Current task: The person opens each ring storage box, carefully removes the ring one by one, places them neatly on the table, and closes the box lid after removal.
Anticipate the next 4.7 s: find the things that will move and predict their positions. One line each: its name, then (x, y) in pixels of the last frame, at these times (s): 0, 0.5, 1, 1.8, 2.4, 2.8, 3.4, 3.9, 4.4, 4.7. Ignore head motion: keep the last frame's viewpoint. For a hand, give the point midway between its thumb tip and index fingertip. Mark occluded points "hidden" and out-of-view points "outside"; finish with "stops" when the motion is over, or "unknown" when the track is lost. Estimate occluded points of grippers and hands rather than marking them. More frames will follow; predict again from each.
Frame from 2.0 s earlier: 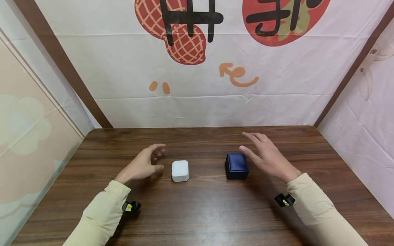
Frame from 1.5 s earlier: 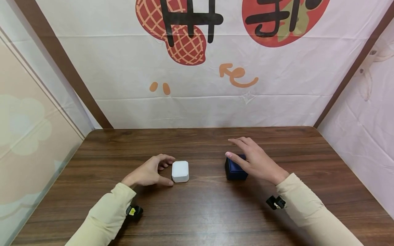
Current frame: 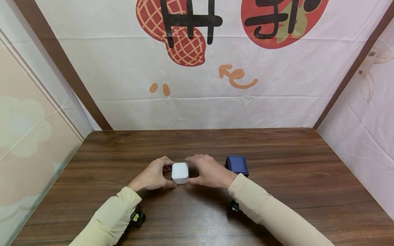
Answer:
right hand: (177, 170) (174, 172) (173, 170) (174, 160) (179, 155) (182, 165) (174, 173) stops

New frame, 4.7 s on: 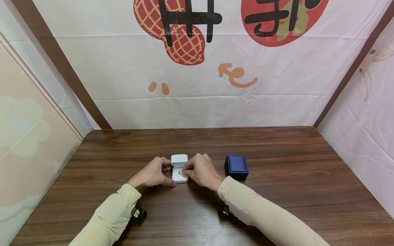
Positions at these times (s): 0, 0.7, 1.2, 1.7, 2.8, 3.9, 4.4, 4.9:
thin metal ring: (181, 173) (182, 177) (182, 194) (181, 199) stops
right hand: (174, 172) (175, 177) (175, 193) (174, 199) (177, 180) (175, 159) (175, 161) (174, 170)

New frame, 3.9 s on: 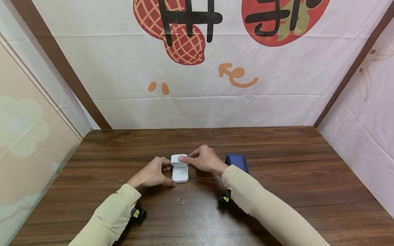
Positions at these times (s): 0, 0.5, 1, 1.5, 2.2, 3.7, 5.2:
left hand: (168, 177) (168, 177) (169, 177) (169, 175) (167, 169) (220, 165) (224, 162)
right hand: (175, 159) (175, 161) (174, 170) (175, 174) (210, 155) (235, 170) (234, 170)

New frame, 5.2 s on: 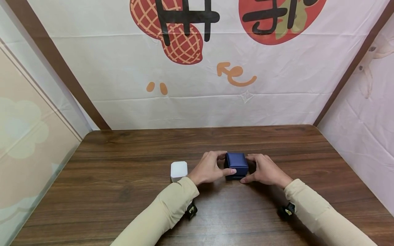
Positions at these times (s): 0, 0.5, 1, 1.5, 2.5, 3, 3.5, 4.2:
left hand: (223, 161) (222, 156) (222, 151) (222, 149) (224, 166) (228, 168) stops

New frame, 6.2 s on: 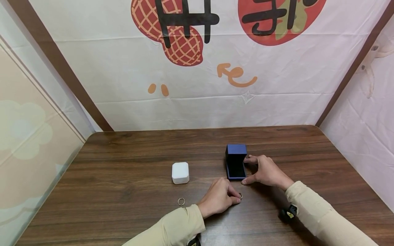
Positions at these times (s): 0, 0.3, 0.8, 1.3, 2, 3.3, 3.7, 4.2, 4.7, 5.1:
left hand: (233, 199) (233, 199) (228, 182) (220, 158) (219, 152) (223, 156) (223, 159) (222, 162) (223, 166) (223, 168)

